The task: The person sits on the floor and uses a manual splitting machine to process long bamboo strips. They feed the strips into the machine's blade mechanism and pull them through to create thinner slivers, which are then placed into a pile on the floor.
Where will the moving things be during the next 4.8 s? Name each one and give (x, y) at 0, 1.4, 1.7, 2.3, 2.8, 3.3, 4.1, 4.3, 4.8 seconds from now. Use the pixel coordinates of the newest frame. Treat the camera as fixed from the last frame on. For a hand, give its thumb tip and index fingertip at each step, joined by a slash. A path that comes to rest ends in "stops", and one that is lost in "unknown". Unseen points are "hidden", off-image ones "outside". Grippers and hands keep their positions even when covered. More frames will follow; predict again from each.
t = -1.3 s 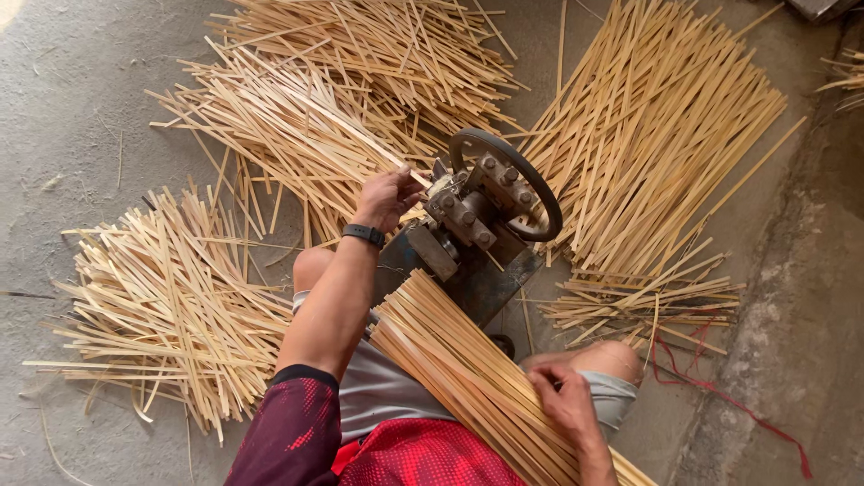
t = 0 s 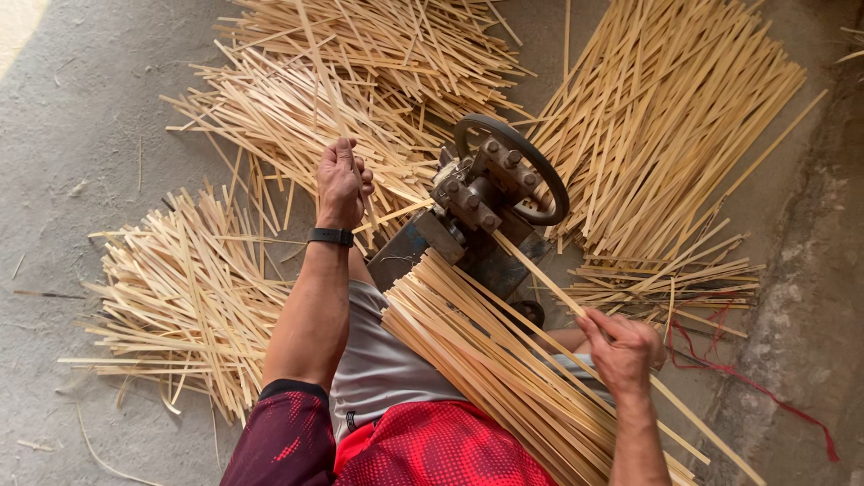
thin pale bamboo sliver: (328, 94) (594, 108) (342, 54) (382, 67) (372, 38) (630, 204) (356, 76) (361, 80) (374, 88)
long flat bamboo strip: (614, 344) (591, 136) (625, 339) (504, 248) (382, 100) (747, 249) (565, 302) (501, 244) (280, 85)
left hand: (340, 140)/(355, 144) (564, 214)/(571, 202) (379, 99)/(393, 108) (421, 141)/(423, 151) (382, 39)/(410, 52) (536, 277)/(554, 290) (397, 145)/(402, 152) (420, 148)/(398, 150) (349, 137)/(355, 137)
right hand: (580, 320)/(585, 309) (587, 272)/(579, 255) (657, 366)/(659, 366) (570, 312)/(570, 309) (561, 307)/(561, 290) (603, 270)/(614, 261) (550, 288)/(553, 286) (547, 290)/(551, 290) (562, 349)/(558, 345)

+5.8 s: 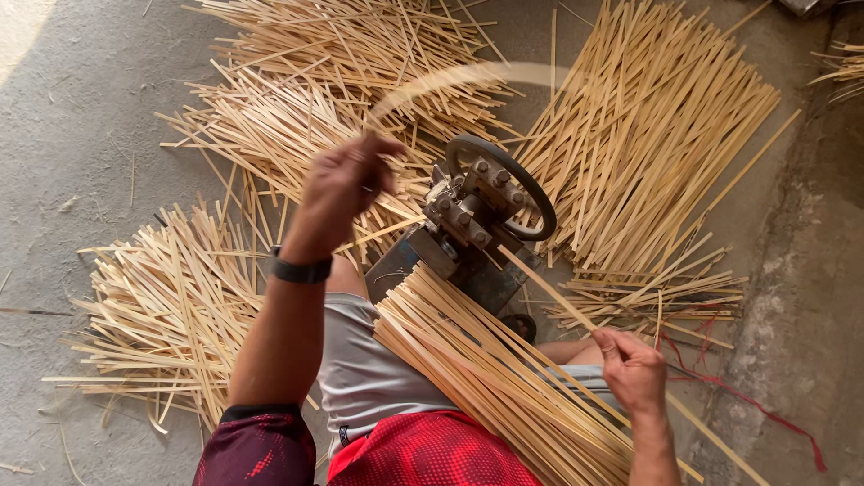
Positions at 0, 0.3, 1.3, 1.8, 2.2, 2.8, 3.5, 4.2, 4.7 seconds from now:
thin pale bamboo sliver: (425, 86) (313, 95) hidden hidden hidden hidden hidden hidden hidden
long flat bamboo strip: (624, 354) (567, 319) hidden hidden hidden hidden hidden hidden hidden
long flat bamboo strip: hidden hidden (577, 356) (603, 354) (485, 249) (334, 92) (617, 276) (492, 261) (318, 90)
bunch of thin bamboo slivers: hidden hidden hidden hidden hidden hidden hidden (385, 126) (348, 103)
left hand: (377, 145)/(404, 158) (367, 148)/(378, 155) (389, 175)/(390, 188) (317, 163)/(315, 161) (409, 170)/(412, 171) (283, 23)/(306, 22) (427, 198)/(441, 197) (414, 165)/(419, 173) (385, 136)/(395, 148)
right hand: (592, 331)/(594, 325) (549, 307)/(553, 304) (581, 366)/(579, 368) (566, 330)/(574, 323) (540, 306)/(546, 301) (541, 309)/(545, 290) (651, 336)/(639, 338) (557, 321)/(559, 320) (541, 359)/(537, 358)

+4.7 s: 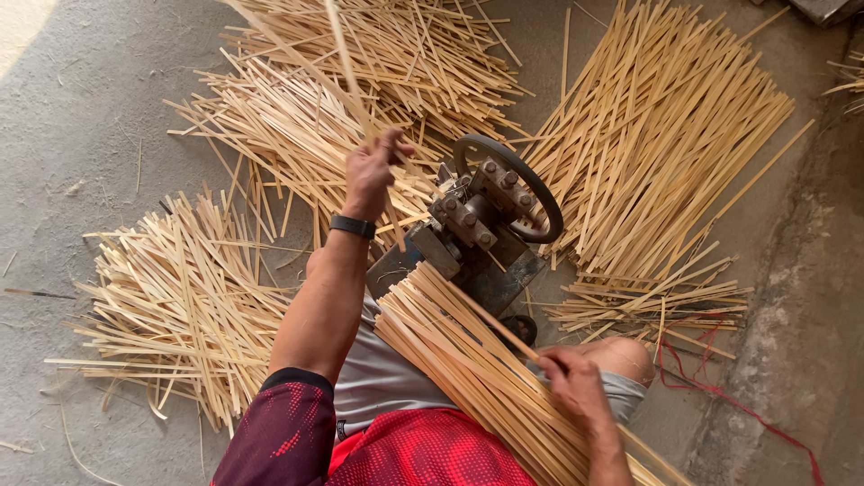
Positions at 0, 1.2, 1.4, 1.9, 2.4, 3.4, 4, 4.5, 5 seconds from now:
long flat bamboo strip: (560, 371) (354, 100) (344, 95) (488, 126) (623, 337) (328, 128) hidden hidden hidden
bunch of thin bamboo slivers: (355, 94) (345, 103) (317, 90) (413, 103) (417, 123) (316, 147) (280, 110) (322, 145) (334, 145)
long flat bamboo strip: hidden hidden hidden hidden hidden hidden (592, 392) (609, 360) (452, 199)
left hand: (392, 129)/(401, 142) (406, 147)/(409, 141) (366, 109)/(377, 107) (448, 164)/(468, 187) (408, 188)/(430, 204) (380, 161)/(386, 168) (304, 125)/(327, 126) (344, 160)/(368, 165) (375, 169)/(386, 174)
right hand: (543, 360)/(538, 358) (521, 357)/(520, 348) (518, 360)/(519, 353) (557, 308)/(574, 277) (602, 320)/(601, 315) (501, 352)/(507, 343) (538, 354)/(542, 338) (573, 324)/(578, 318) (539, 325)/(546, 329)

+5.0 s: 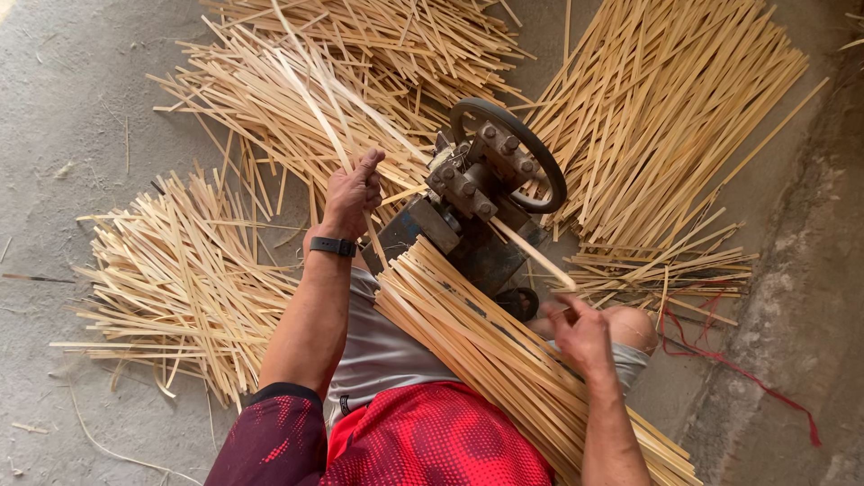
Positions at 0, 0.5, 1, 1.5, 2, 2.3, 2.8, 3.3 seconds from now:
bunch of thin bamboo slivers: (328, 128) (331, 131) (365, 103) (307, 58) (545, 116) (495, 100) (307, 80) (358, 97)
long flat bamboo strip: hidden (602, 340) (524, 259) (347, 87) (583, 90) (697, 142) (613, 341) (449, 193)
left hand: (372, 152)/(383, 157) (371, 150)/(384, 154) (413, 146)/(416, 150) (351, 78)/(365, 83) (531, 236)/(545, 241) (500, 211)/(520, 211) (373, 135)/(386, 143) (392, 132)/(415, 139)
right hand: (542, 309)/(549, 312) (574, 325)/(572, 313) (556, 294)/(560, 280) (516, 342)/(518, 335) (557, 250)/(558, 219) (659, 272)/(650, 262) (608, 335)/(613, 329) (531, 343)/(531, 332)

